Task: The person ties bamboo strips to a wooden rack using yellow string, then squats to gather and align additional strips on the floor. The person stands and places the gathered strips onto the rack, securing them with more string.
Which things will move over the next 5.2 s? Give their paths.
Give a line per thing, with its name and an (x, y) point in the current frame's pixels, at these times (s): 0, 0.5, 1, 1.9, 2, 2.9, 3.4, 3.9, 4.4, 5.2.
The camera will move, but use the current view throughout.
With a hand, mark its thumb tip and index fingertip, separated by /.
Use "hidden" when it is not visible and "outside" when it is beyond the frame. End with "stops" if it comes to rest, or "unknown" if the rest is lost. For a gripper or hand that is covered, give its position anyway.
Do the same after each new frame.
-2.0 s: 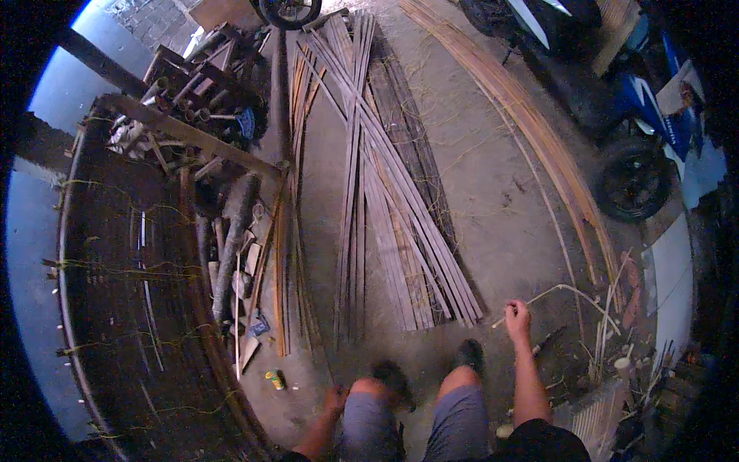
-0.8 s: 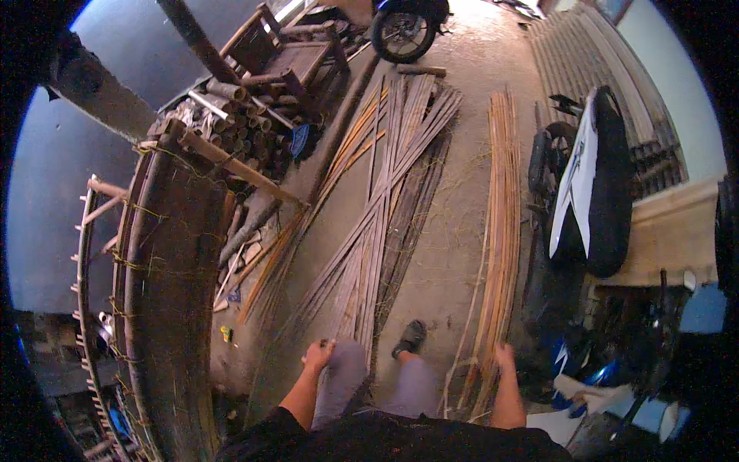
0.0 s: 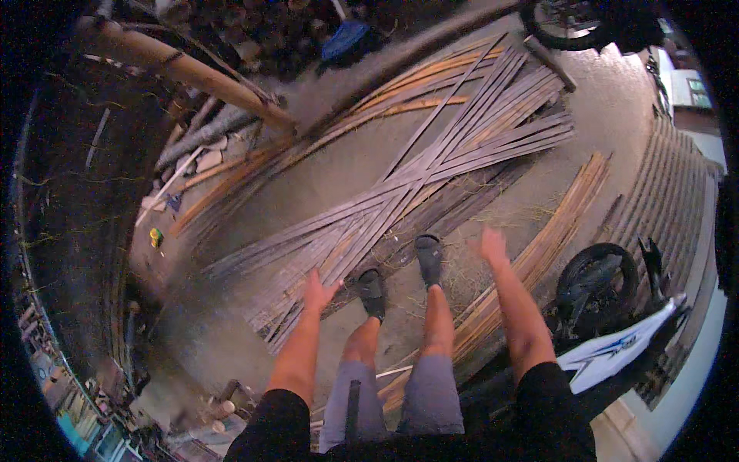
bundle of long bamboo strips: (404, 185) (404, 199) (404, 211) (431, 243) (436, 240) (479, 268) (529, 269) hidden hidden (141, 441)
single long bamboo strip: (427, 125) (427, 125) (385, 154) (404, 188) (406, 191) (559, 227) hidden hidden hidden hidden
left hand: (342, 281)/(315, 267) (365, 254)/(331, 238) (369, 270)/(342, 251) (365, 300)/(348, 288) (369, 314)/(351, 303) (377, 409)/(342, 394) outside outside outside (230, 434)/(249, 436)
right hand: (469, 243)/(486, 223) (457, 180)/(455, 148) (462, 185)/(451, 164) (503, 216)/(500, 193) (512, 223)/(510, 199) (649, 272)/(664, 227) unknown

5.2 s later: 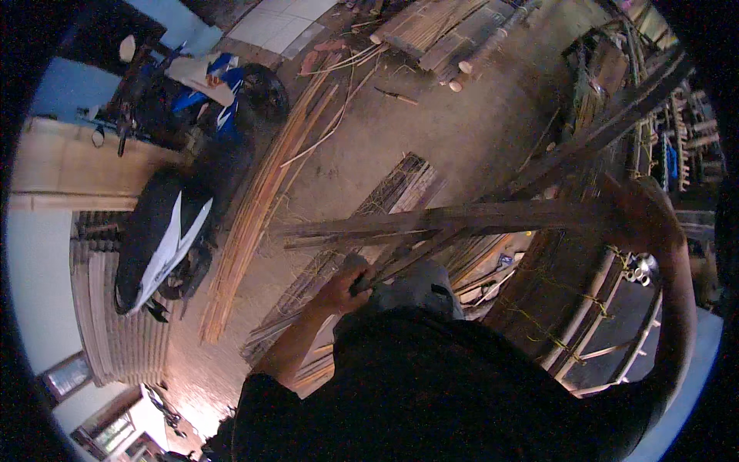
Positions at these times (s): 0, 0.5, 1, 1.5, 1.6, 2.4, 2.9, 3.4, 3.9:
bundle of long bamboo strips: (479, 217) (398, 284) (389, 296) (359, 264) (352, 267) (345, 254) (345, 254) (341, 249) (393, 359)
single long bamboo strip: hidden hidden hidden (322, 297) (327, 291) (334, 273) (334, 273) (343, 271) (343, 262)
left hand: (370, 295)/(370, 270) (351, 356)/(350, 327) (345, 346)/(344, 340) (325, 307)/(321, 304) (323, 303)/(318, 301) (341, 285)/(326, 285) (350, 299)/(339, 293) (349, 299)/(340, 292) (349, 285)/(339, 278)
right hand: (622, 228)/(614, 187) (505, 241)/(484, 217) (435, 225)/(434, 216) (381, 214)/(381, 209) (372, 214)/(370, 212) (370, 249)/(355, 229) (374, 259)/(356, 244) (376, 247)/(369, 237) (375, 241)/(371, 230)

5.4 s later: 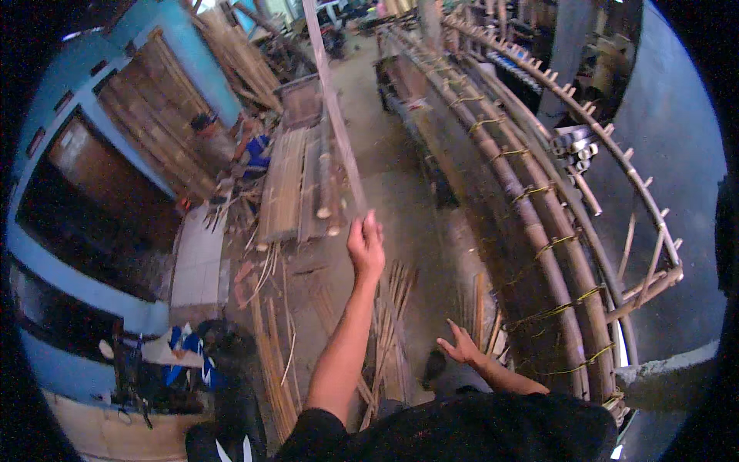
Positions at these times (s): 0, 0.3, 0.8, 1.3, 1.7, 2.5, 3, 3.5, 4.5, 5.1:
single long bamboo strip: (364, 219) (472, 139) (540, 171) (568, 265) (586, 289) (589, 298) (578, 287) (560, 260) (557, 237) (559, 241)
left hand: (372, 221)/(379, 221) (466, 97)/(472, 101) (534, 165)/(525, 153) (573, 296)/(581, 294) (592, 326)/(593, 321) (589, 326)/(587, 317) (588, 331)/(587, 324) (585, 347)/(591, 344) (548, 228)/(548, 222) (548, 227)/(545, 222)
right hand: (440, 343)/(453, 320) (508, 328)/(520, 313) (589, 310)/(594, 302) (542, 311)/(545, 314) (531, 367)/(527, 368) (544, 333)/(540, 331) (526, 331)/(521, 331) (493, 342)/(489, 343) (502, 324)/(499, 326) (500, 326)/(498, 328)

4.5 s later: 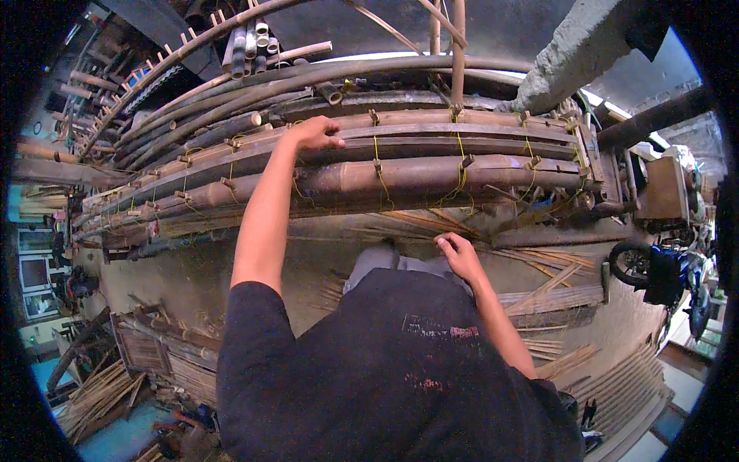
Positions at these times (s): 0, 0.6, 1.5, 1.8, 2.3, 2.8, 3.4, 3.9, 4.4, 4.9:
single long bamboo strip: (358, 133) (367, 129) (285, 145) (274, 149) (276, 148) (280, 144) (278, 140) (396, 118) (516, 129) (516, 129)
yellow string: (529, 144) (529, 144) (529, 144) (529, 144) (529, 144) (529, 144) (529, 144) (529, 144) (529, 144) (505, 73)
left hand: (344, 145)/(335, 137) (343, 142)/(332, 139) (362, 141)/(361, 126) (364, 137)/(365, 120) (369, 123)/(367, 117) (373, 119)/(370, 114) (376, 128)/(371, 123) (476, 122)/(469, 113) (499, 141)/(496, 136) (515, 143)/(508, 138)
right hand: (441, 241)/(440, 241) (442, 242)/(441, 241) (428, 181)/(438, 176) (428, 169)/(432, 160) (434, 168)/(439, 160) (440, 165)/(436, 147) (439, 173)/(442, 158) (448, 226)/(453, 214) (507, 191)/(499, 189) (488, 100)/(485, 106)

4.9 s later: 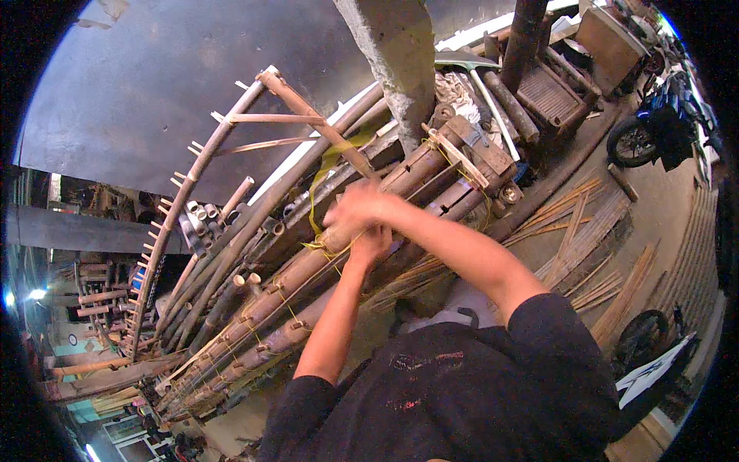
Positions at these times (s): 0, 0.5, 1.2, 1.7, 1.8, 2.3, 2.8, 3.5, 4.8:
yellow string: (333, 167) (379, 240) (398, 221) (398, 221) (398, 221) (398, 221) (398, 221) (398, 221) (379, 169)
left hand: (391, 219)/(385, 215) (376, 184)/(382, 187) (356, 347)/(352, 346) (371, 332)/(368, 332) (362, 340)/(360, 340) (356, 364)/(354, 364) (361, 386)/(360, 387) (356, 369)/(354, 371) (441, 180)/(434, 174)
right hand: (334, 214)/(342, 211) (404, 278)/(418, 281) (465, 328)/(470, 323) (443, 345)/(448, 343) (444, 349)/(450, 348) (476, 364)/(483, 361) (469, 385)/(471, 370) (475, 358)/(474, 360) (384, 217)/(382, 213)

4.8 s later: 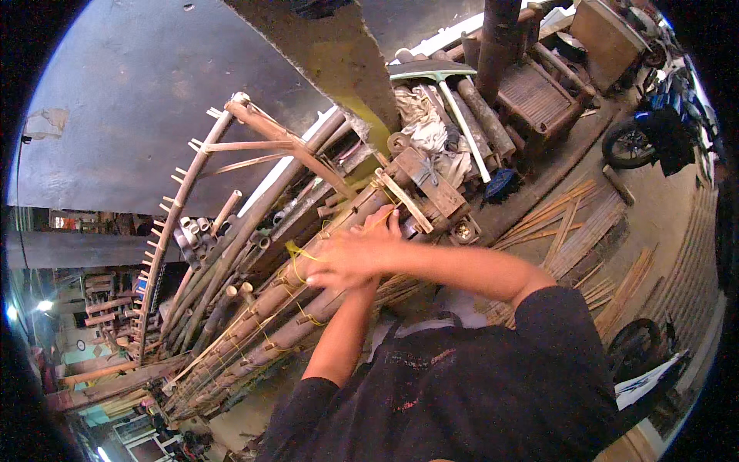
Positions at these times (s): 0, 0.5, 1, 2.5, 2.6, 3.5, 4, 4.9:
yellow string: (329, 214) (375, 245) (419, 217) (337, 258) stops
yellow string: (300, 306) (300, 306) (300, 306) (308, 294) (317, 310) (307, 287) stops
yellow string: hidden hidden hidden hidden hidden (284, 331) (286, 331) (277, 309)
yellow string: (237, 344) (237, 344) (237, 344) (237, 344) (237, 344) (237, 344) (231, 337) (220, 325)
left hand: (400, 214)/(395, 208) (399, 204)/(399, 204) (345, 168)/(344, 166) (280, 236)/(283, 238) (265, 233)/(269, 233) (276, 311)/(277, 307) (239, 270)/(245, 269) (252, 332)/(250, 323)
right hand: (327, 266)/(331, 258) (421, 272)/(433, 270) (458, 306)/(467, 305) (350, 335)/(354, 341) (440, 339)/(434, 345) (236, 307)/(250, 304) (305, 358)/(311, 362) (199, 350)/(205, 345)

